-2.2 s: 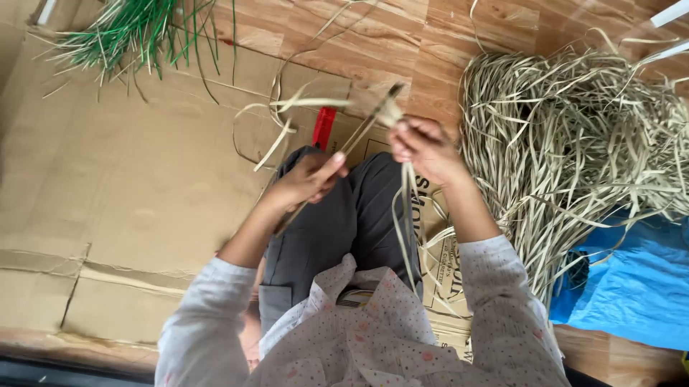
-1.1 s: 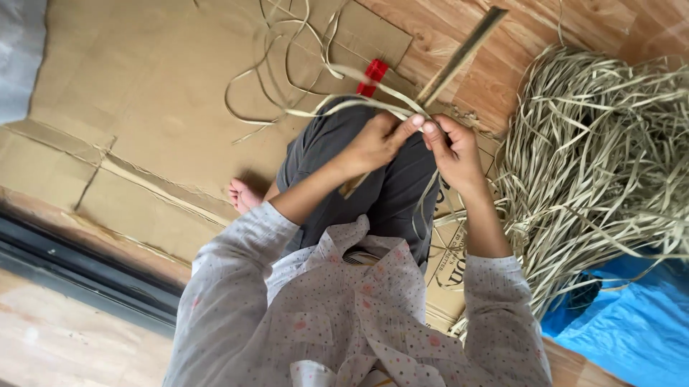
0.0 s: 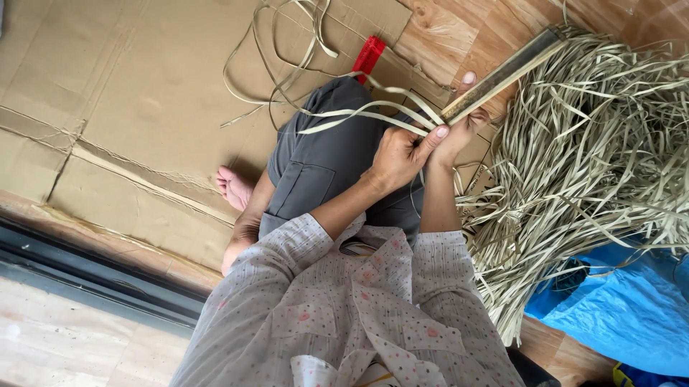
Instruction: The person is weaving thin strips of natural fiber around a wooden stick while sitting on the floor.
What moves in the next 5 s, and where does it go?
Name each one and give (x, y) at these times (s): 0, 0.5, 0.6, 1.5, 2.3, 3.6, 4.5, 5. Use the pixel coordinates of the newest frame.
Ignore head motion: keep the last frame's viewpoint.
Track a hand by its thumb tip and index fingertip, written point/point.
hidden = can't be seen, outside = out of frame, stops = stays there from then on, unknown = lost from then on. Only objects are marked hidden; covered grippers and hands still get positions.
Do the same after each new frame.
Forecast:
flat wooden stick: (452, 112) (461, 146) (455, 146) (446, 109) (457, 141) (436, 114) (422, 115) (403, 110)
small bunch of pale fiber strips: (388, 113) (391, 127) (384, 128) (390, 120) (398, 139) (402, 116) (399, 132) (389, 132)
left hand: (445, 134)/(419, 158) (453, 160)/(447, 169) (450, 160)/(445, 172) (445, 126)/(439, 140) (447, 157)/(444, 174) (436, 126)/(418, 160) (413, 125)/(402, 164) (393, 118)/(382, 154)
right hand: (469, 91)/(463, 106) (501, 100)/(491, 72) (498, 87)/(490, 76) (454, 98)/(441, 129) (491, 87)/(486, 91) (449, 95)/(434, 127) (480, 96)/(461, 128) (514, 118)/(492, 141)

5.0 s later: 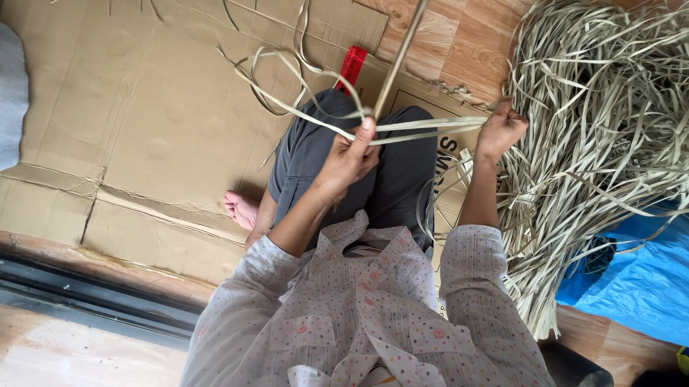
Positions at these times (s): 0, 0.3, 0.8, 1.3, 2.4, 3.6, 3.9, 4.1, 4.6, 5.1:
flat wooden stick: (378, 110) (356, 104) (396, 128) (415, 103) (404, 119) (358, 114) (346, 113) (341, 111) (364, 120) (281, 87)
small bunch of pale fiber strips: (377, 132) (366, 127) (371, 104) (371, 107) (383, 125) (366, 134) (360, 131) (359, 130) (369, 95) (365, 76)
left hand: (368, 119)/(365, 156) (343, 111)/(340, 149) (404, 138)/(395, 142) (419, 115)/(407, 145) (395, 128)/(389, 172) (343, 125)/(348, 159) (332, 120)/(337, 158) (325, 119)/(332, 157) (349, 137)/(367, 141) (306, 53)/(313, 72)
right hand: (508, 97)/(489, 125) (518, 101)/(497, 127) (466, 84)/(453, 105) (434, 87)/(425, 123) (474, 91)/(460, 127) (501, 113)/(486, 139) (520, 112)/(504, 138) (535, 108)/(518, 136) (507, 97)/(498, 127) (425, 121)/(423, 131)

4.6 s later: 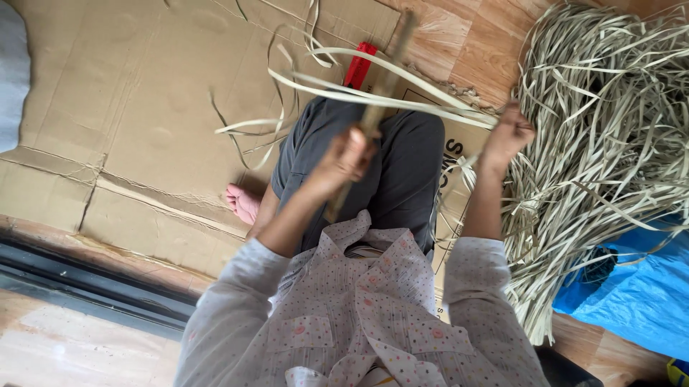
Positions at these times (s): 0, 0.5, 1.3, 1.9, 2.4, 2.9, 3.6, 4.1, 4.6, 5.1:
flat wooden stick: (372, 116) (289, 79) (399, 104) (413, 102) (431, 117) (435, 131) (431, 127) (427, 108) (436, 125) (427, 124)
small bunch of pale fiber strips: (377, 91) (376, 72) (357, 93) (372, 98) (379, 109) (393, 121) (388, 110) (384, 102) (389, 113) (396, 121)
left hand: (357, 133)/(375, 138) (317, 45)/(323, 64) (401, 114)/(392, 136) (415, 123)/(403, 127) (430, 130)/(415, 149) (431, 145)/(415, 168) (432, 148)/(419, 148) (431, 124)/(418, 146) (429, 134)/(417, 169) (420, 130)/(404, 174)
right hand: (517, 100)/(505, 130) (434, 120)/(431, 130) (392, 130)/(395, 134) (430, 95)/(415, 131) (433, 100)/(428, 115) (452, 94)/(443, 125) (467, 98)/(458, 139) (441, 97)/(433, 137) (447, 108)/(444, 145) (469, 110)/(460, 148)

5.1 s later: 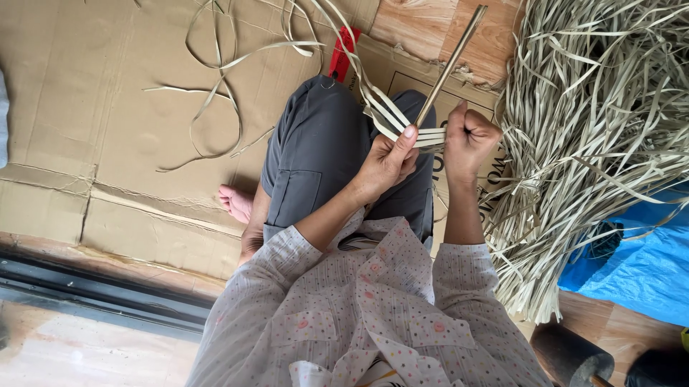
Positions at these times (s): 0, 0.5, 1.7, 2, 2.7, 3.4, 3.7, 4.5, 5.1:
flat wooden stick: (419, 120) (407, 116) (427, 121) (429, 129) (398, 134) (323, 112) (310, 128) (400, 114) (374, 113)
small bunch of pale fiber strips: (388, 118) (390, 131) (380, 118) (385, 129) (386, 150) (361, 138) (364, 78) (373, 126) (379, 135)
left hand: (412, 127)/(399, 172) (396, 121)/(387, 159) (423, 124)/(411, 168) (421, 134)/(411, 174) (389, 141)/(381, 183) (307, 115)/(311, 155) (300, 106)/(325, 125) (391, 117)/(384, 156) (365, 115)/(357, 152)
right hand: (462, 102)/(455, 142) (501, 112)/(486, 147) (453, 113)/(448, 157) (475, 115)/(467, 154) (529, 130)/(512, 156) (541, 142)/(522, 165) (491, 114)/(482, 139) (478, 116)/(468, 150) (515, 136)/(505, 152)

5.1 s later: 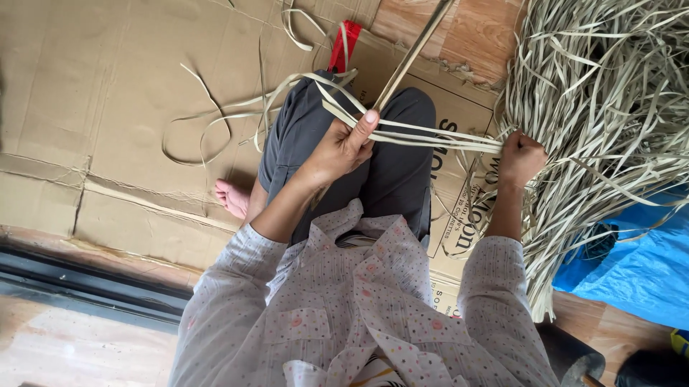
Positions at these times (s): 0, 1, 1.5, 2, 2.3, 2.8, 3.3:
flat wooden stick: (379, 108) (410, 115) (440, 162) (416, 115) (423, 117) (434, 139) (423, 144)
small bunch of pale fiber strips: (382, 129) (380, 110) (409, 147) (400, 100) (390, 114) (411, 132) (403, 140)
left hand: (369, 109)/(360, 147) (421, 131)/(397, 144) (435, 166)/(419, 188) (425, 164)/(405, 140) (423, 127)/(409, 152) (430, 152)/(411, 177) (414, 150)/(401, 188)
right hand: (522, 131)/(510, 147) (422, 109)/(409, 134) (473, 89)/(454, 125) (473, 89)/(457, 119) (433, 101)/(428, 134) (467, 86)/(454, 120) (508, 84)/(487, 114)

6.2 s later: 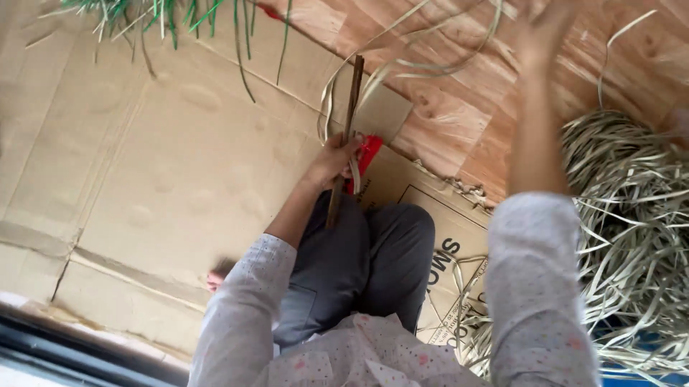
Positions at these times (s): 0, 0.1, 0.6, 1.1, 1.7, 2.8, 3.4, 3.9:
flat wooden stick: (346, 142) (345, 143) (345, 192) (368, 255) (360, 262) (355, 258) (446, 284) (459, 311)
small bunch of pale fiber strips: (371, 81) (376, 84) (386, 121) (377, 174) (349, 177) (382, 95) (402, 214) (420, 247)
left hand: (359, 141)/(360, 147) (362, 136)/(360, 145) (349, 180)/(356, 183) (364, 246)/(376, 244) (351, 243)/(363, 233) (353, 259)/(361, 251) (449, 297)/(435, 299) (461, 325)/(437, 330)
right hand: (508, 28)/(528, 8) (482, 82)/(497, 68) (491, 333)/(496, 325) (450, 361)/(450, 353) (385, 204)/(393, 197) (350, 161)/(349, 159) (455, 263)/(448, 269) (464, 261)/(456, 279)

